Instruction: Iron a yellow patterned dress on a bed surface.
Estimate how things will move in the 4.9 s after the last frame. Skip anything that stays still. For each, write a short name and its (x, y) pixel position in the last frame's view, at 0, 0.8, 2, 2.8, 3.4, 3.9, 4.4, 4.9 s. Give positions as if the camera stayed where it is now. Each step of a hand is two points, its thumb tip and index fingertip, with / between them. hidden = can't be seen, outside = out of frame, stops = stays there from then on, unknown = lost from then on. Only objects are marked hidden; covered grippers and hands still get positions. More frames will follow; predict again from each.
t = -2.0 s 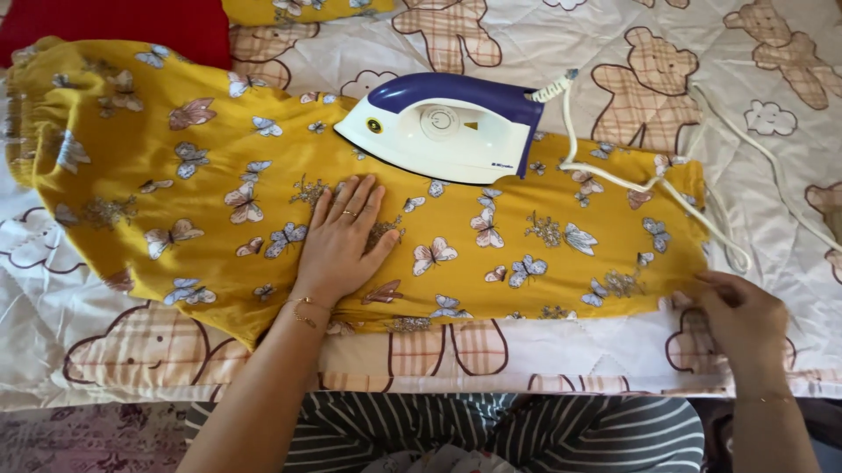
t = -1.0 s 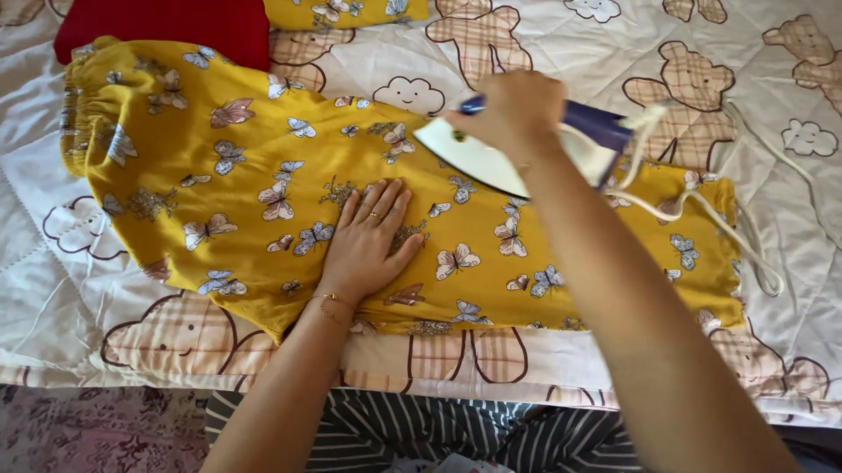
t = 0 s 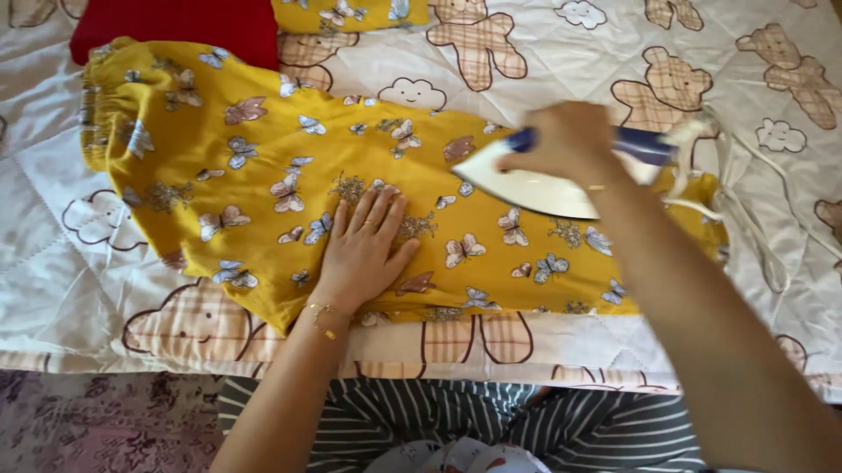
white and purple iron: (566, 172) (624, 223) (482, 290) (625, 305) (506, 293) (713, 303) (601, 274) (514, 214)
left hand: (411, 242)/(396, 195) (337, 238)/(312, 197) (319, 218)/(311, 195) (327, 221)/(313, 197) (387, 214)/(392, 193) (464, 262)/(455, 219) (455, 250)/(429, 197) (439, 242)/(411, 196)
right hand: (502, 175)/(529, 144) (554, 213)/(587, 187) (404, 328)/(440, 292) (540, 304)/(580, 280) (426, 318)/(460, 281) (630, 277)/(676, 254) (518, 261)/(556, 237) (451, 192)/(484, 166)

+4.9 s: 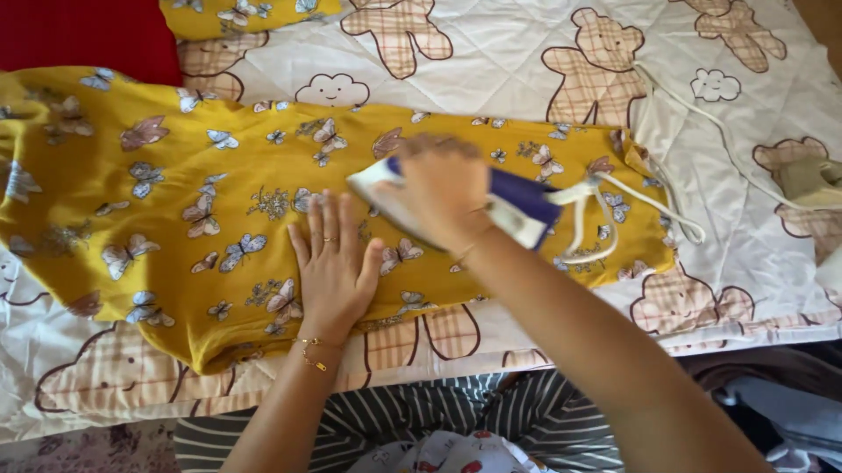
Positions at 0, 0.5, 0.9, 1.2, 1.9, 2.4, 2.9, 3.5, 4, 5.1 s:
white and purple iron: (457, 201) (670, 180) (667, 202) (646, 281) (657, 159) (657, 214) (645, 238) (563, 186) (394, 149) (366, 123)
left hand: (378, 241)/(343, 196) (387, 244)/(355, 203) (387, 243)/(357, 202) (387, 242)/(356, 201) (385, 242)/(356, 201) (382, 240)/(354, 200) (386, 241)/(356, 200) (387, 243)/(355, 202) (368, 291)/(356, 259) (274, 107)/(264, 82)
right hand: (382, 187)/(412, 156) (599, 135)/(656, 133) (590, 175)/(642, 155) (562, 271)/(608, 251) (591, 126)/(639, 113) (581, 205)/(626, 172) (565, 215)/(609, 184) (495, 189)/(529, 154) (309, 146)/(340, 115) (291, 99)/(315, 78)

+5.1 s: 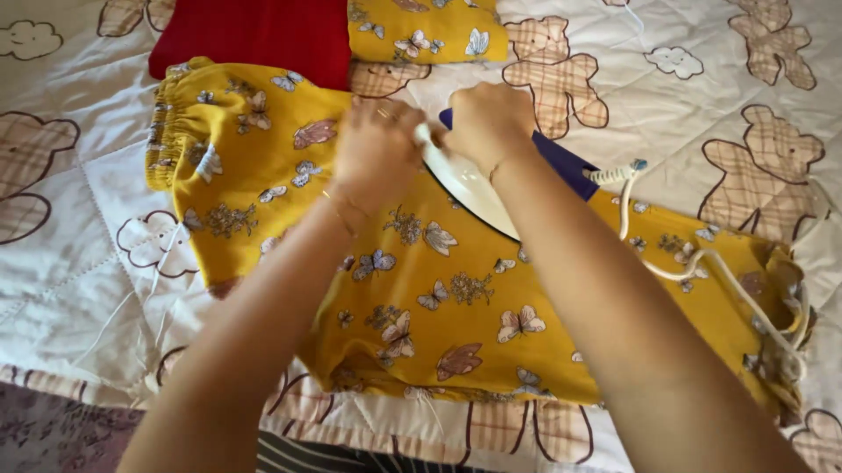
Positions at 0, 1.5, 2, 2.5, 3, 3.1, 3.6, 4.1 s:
white and purple iron: (504, 173) (523, 301) (439, 311) (377, 327) (344, 342) (355, 366) (403, 224) (446, 255)
left hand: (422, 143)/(418, 119) (346, 374)/(344, 320) (316, 387)/(311, 346) (274, 319)/(202, 283) (253, 285)/(239, 264) (280, 268)/(285, 241) (329, 230)/(335, 195) (380, 240)/(371, 204)
right hand: (438, 139)/(465, 122) (561, 396)/(549, 282) (461, 421)/(460, 303) (399, 436)/(384, 314) (361, 458)/(340, 342) outside/(348, 372) (378, 288)/(400, 201) (427, 315)/(458, 223)

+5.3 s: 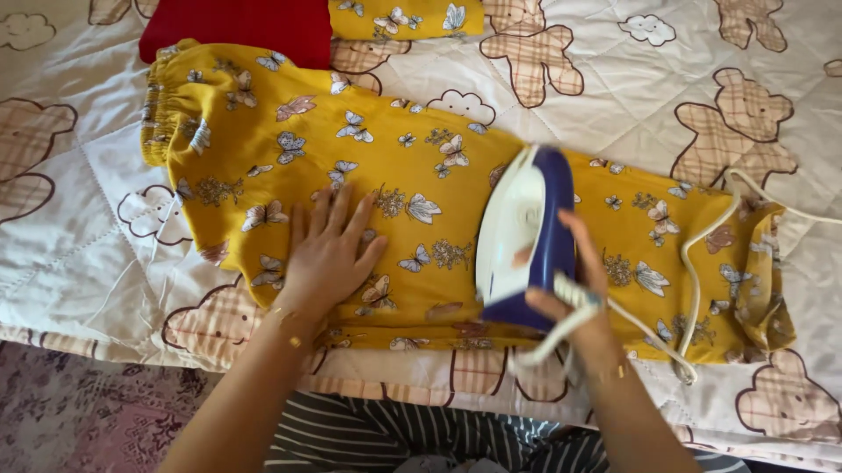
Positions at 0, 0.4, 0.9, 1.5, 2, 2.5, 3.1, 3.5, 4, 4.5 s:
white and purple iron: (526, 239) (531, 217) (376, 293) (348, 309) (380, 299) (412, 281) (512, 299) (574, 313) (585, 265) (523, 273)
left hand: (380, 241)/(365, 193) (303, 255)/(275, 201) (286, 239)/(280, 199) (262, 228)/(252, 191) (330, 210)/(320, 181) (374, 242)/(356, 206) (386, 252)/(354, 208) stops
right hand: (523, 294)/(559, 213) (537, 274)/(563, 191) (408, 390)/(390, 282) (359, 420)/(339, 308) (366, 409)/(375, 298) (389, 373)/(413, 278) (490, 375)/(534, 294) (574, 383)/(610, 298) (581, 323)/(616, 240) (534, 355)/(554, 260)

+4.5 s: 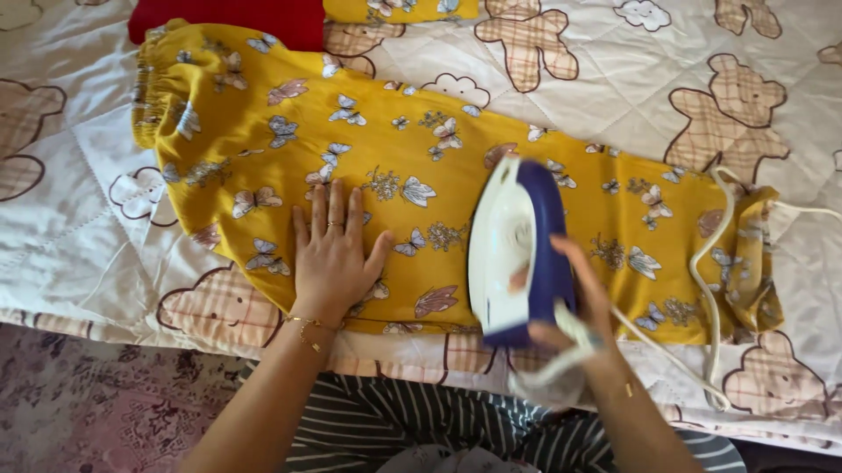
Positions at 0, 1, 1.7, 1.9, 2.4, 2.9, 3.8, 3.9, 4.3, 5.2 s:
white and purple iron: (520, 252) (430, 230) (438, 204) (466, 260) (468, 159) (521, 273) (604, 204) (640, 218) (667, 262) (393, 147)
left hand: (388, 234)/(351, 189) (381, 229)/(352, 184) (378, 226)/(356, 187) (382, 229)/(358, 189) (384, 228)/(359, 186) (451, 200)/(426, 159) (459, 190)/(444, 152) (459, 190)/(444, 152) (361, 206)/(355, 166) (276, 190)/(259, 155)
right hand: (530, 332)/(550, 239) (433, 304)/(448, 209) (430, 266)/(458, 178) (461, 341)/(488, 246) (453, 190)/(485, 116) (515, 344)/(542, 252) (595, 242)/(635, 172) (636, 253)/(679, 184) (687, 331)/(712, 242) (401, 196)/(405, 112)

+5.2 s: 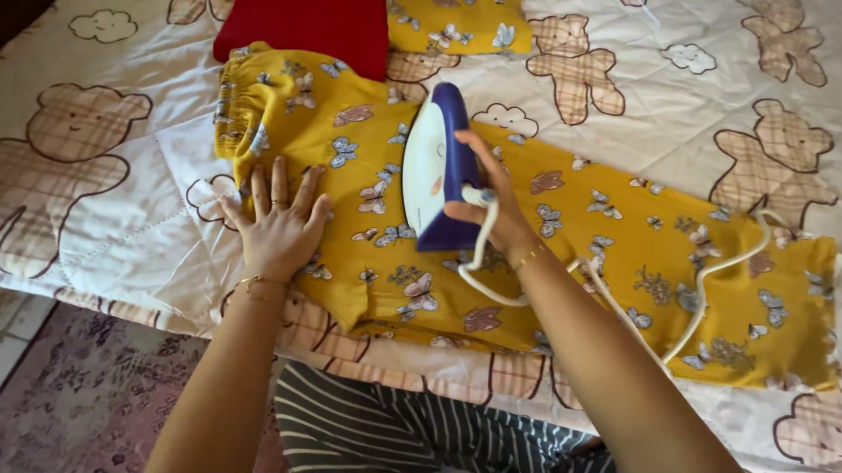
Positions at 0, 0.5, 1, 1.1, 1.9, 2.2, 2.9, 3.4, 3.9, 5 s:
white and purple iron: (442, 171) (404, 277) (400, 305) (416, 326) (362, 265) (402, 311) (385, 233) (439, 251) (455, 175) (515, 184)
left hand: (325, 203)/(313, 169) (324, 200)/(310, 164) (235, 177)/(237, 145) (235, 175)/(233, 144) (214, 175)/(218, 142) (276, 184)/(287, 154) (310, 192)/(300, 169) (386, 174)/(376, 153) (395, 180)/(376, 152) (399, 183)/(376, 151)
right hand: (447, 217)/(454, 140) (447, 366)/(422, 264) (480, 374)/(432, 290) (499, 413)/(444, 317) (398, 349)/(372, 249) (424, 420)/(413, 308) (379, 301)/(388, 206) (427, 321)/(444, 232) (430, 206)/(466, 142) (496, 212)/(532, 148)

